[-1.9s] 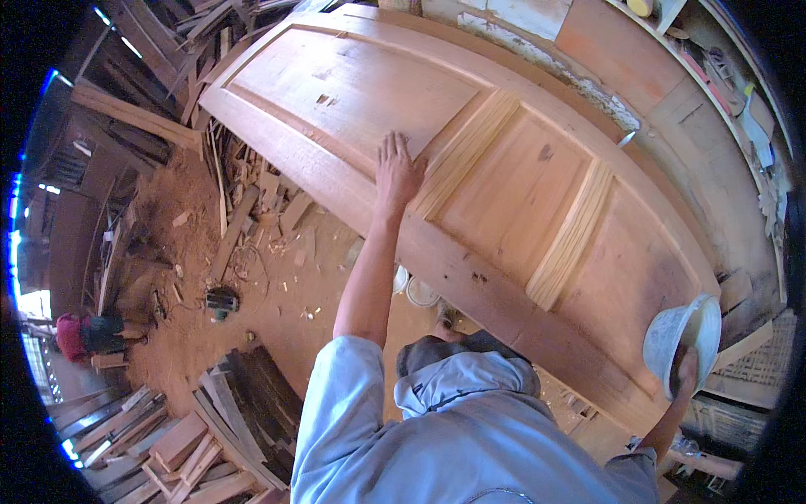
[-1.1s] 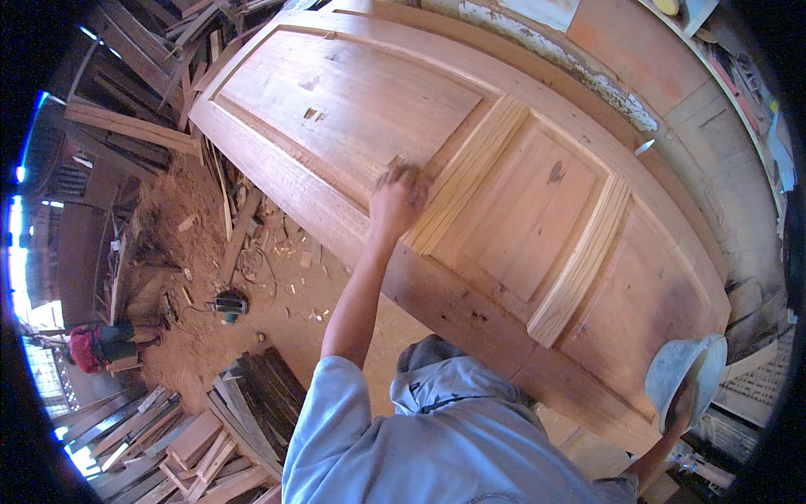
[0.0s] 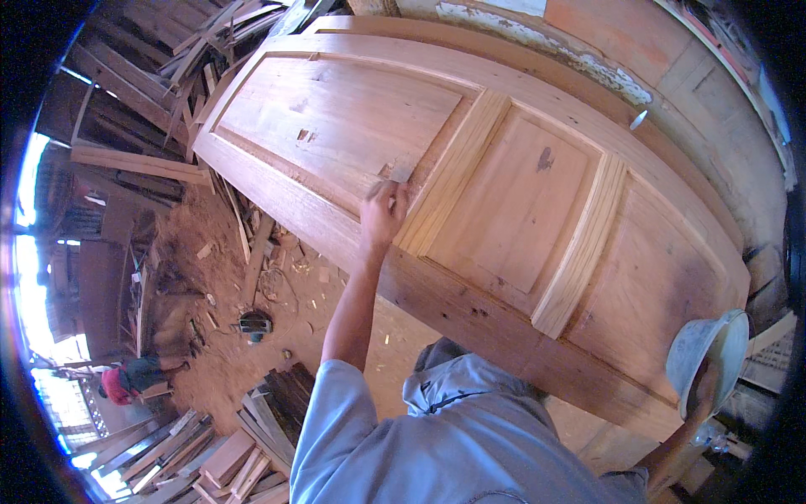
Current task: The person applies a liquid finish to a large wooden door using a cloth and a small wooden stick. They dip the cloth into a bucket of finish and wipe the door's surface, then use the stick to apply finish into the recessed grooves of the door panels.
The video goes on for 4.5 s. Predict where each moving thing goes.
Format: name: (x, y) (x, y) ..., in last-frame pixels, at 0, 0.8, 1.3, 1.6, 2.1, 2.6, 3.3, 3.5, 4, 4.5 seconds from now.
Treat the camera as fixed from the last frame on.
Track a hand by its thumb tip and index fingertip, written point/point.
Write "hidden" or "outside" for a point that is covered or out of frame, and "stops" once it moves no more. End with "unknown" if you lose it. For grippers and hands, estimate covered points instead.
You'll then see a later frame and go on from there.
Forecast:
left hand: (407, 189)/(399, 177) (406, 186)/(394, 168) (339, 281)/(346, 273) (394, 341)/(396, 340) (390, 361)/(394, 362) (392, 348)/(396, 348) (480, 339)/(485, 320) (473, 338)/(482, 323) (287, 337)/(279, 343) (302, 323)/(301, 323)
right hand: (709, 364)/(706, 361) (720, 354)/(721, 350) (657, 330)/(647, 327) (528, 279)/(517, 309) (497, 270)/(494, 297) (504, 262)/(503, 290) (551, 241)/(551, 266) (558, 251)/(557, 276) (475, 188)/(471, 208) (439, 138)/(431, 151)

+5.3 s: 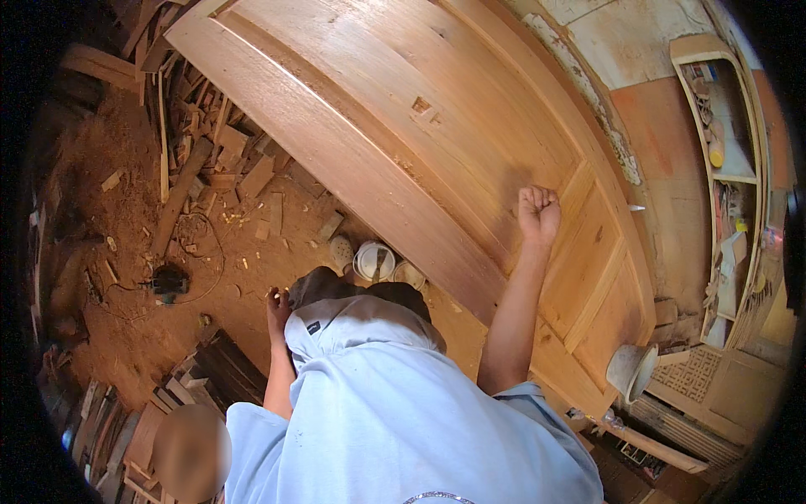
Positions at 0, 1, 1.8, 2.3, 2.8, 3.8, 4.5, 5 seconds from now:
left hand: (282, 292)/(276, 286) (367, 154)/(356, 129) (361, 149)/(354, 135) (359, 143)/(354, 136) (359, 139)/(352, 134) (317, 130)/(319, 120) (393, 305)/(388, 297) (416, 328)/(407, 325)
right hand: (550, 189)/(551, 202) (523, 209)/(524, 222) (496, 109)/(484, 120) (435, 87)/(422, 92) (390, 137)/(425, 110) (601, 332)/(608, 329) (606, 337)/(607, 335) (600, 370)/(599, 366)

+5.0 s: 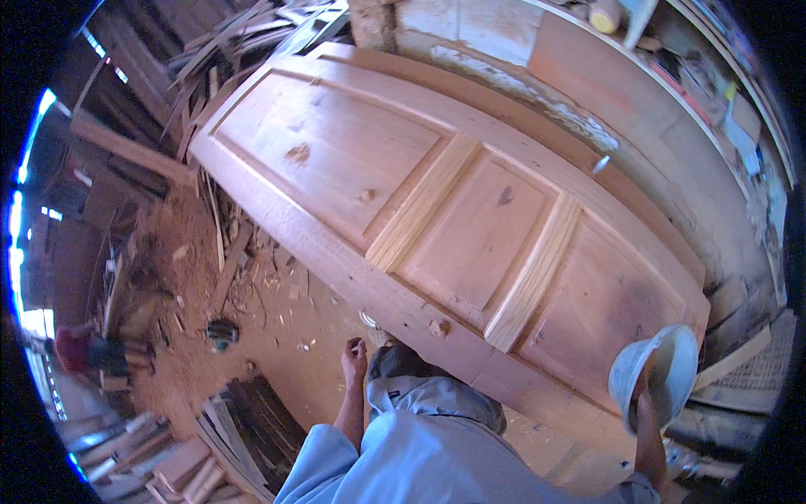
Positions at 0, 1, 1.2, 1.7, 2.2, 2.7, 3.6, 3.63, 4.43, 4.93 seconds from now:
left hand: (362, 342)/(359, 342) (366, 354)/(365, 354) (365, 360)/(366, 361) (347, 362)/(346, 361) (265, 342)/(270, 345) (232, 352)/(237, 356) (185, 157)/(191, 157) (189, 155)/(194, 155) (220, 152)/(221, 152) (218, 153)/(219, 154)
right hand: (638, 388)/(638, 385) (651, 371)/(650, 367) (653, 355)/(651, 350) (680, 351)/(680, 343) (630, 329)/(632, 315) (342, 133)/(335, 146) (334, 138)/(321, 147) (338, 137)/(324, 145) (355, 96)/(343, 102) (363, 108)/(357, 115)

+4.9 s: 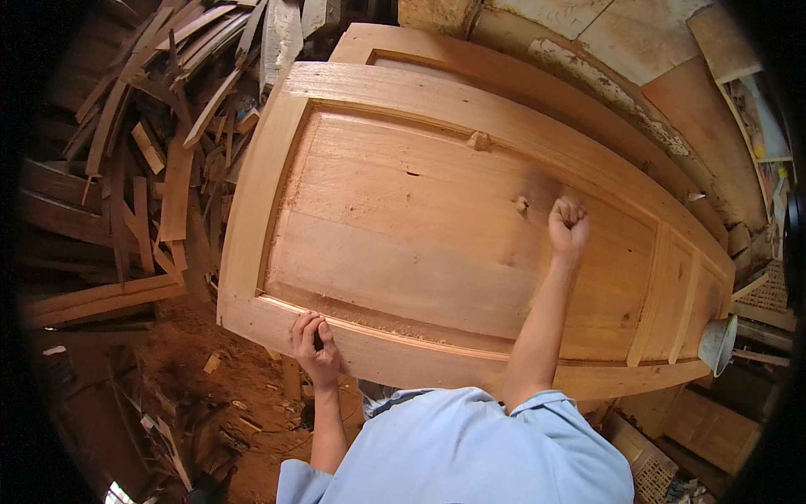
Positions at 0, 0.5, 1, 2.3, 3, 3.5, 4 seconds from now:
right hand: (582, 200)/(582, 215) (580, 206)/(573, 220) (581, 213)/(580, 228) (445, 124)/(433, 153) (458, 125)/(448, 150) (511, 188)/(508, 207) (547, 270)/(543, 292)

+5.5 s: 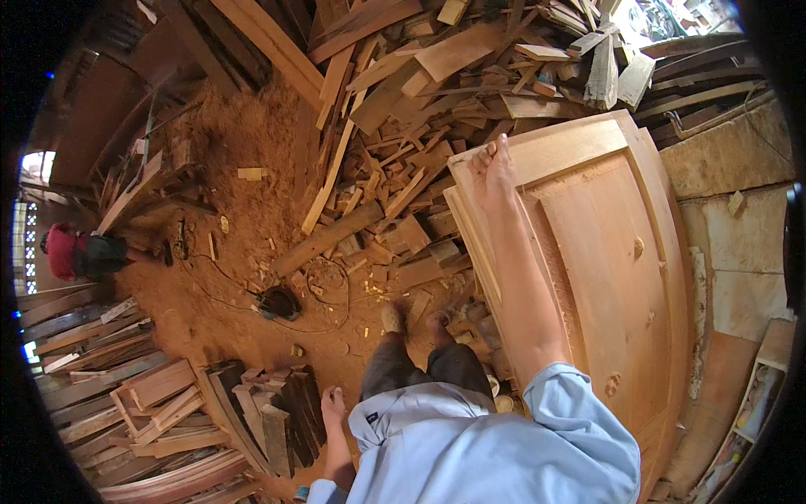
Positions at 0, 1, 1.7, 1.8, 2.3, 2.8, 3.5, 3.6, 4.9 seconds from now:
left hand: (340, 387)/(337, 385) (300, 313)/(299, 312) (301, 302)/(300, 302) (312, 306)/(310, 305) (437, 252)/(436, 242) (546, 284)/(555, 272) (552, 269)/(546, 253) (554, 264)/(547, 251) (481, 422)/(472, 419)
right hand: (504, 137)/(493, 154) (494, 130)/(477, 148) (539, 251)/(524, 262) (526, 294)/(512, 307) (581, 366)/(567, 378) (597, 376)/(584, 385) (586, 402)/(573, 409) (582, 414)/(568, 420) outside

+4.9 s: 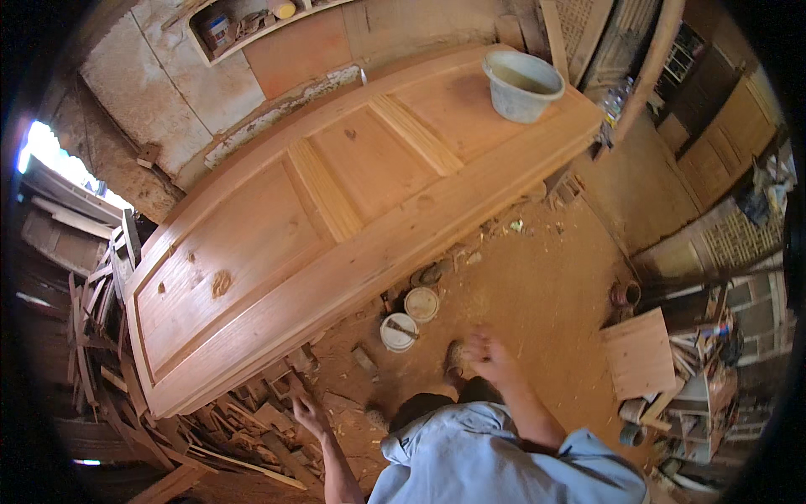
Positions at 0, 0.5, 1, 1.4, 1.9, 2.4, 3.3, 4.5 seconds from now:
pale plastic bucket: (521, 86) (521, 86) (521, 86) (523, 81) (538, 79) stops
left hand: (302, 397)/(311, 401) (311, 275)/(319, 276) (365, 209)/(352, 199) (303, 218)/(290, 216) (297, 210)/(281, 220) (294, 213)/(279, 224) (289, 220)/(274, 232) (306, 196)/(288, 204)
right hand: (482, 323)/(487, 339) (558, 259)/(561, 270) (523, 172)/(529, 181) (497, 111)/(501, 116) (520, 108)/(526, 110) (505, 82)/(509, 88) (506, 77)/(503, 85) (418, 69)/(421, 75)

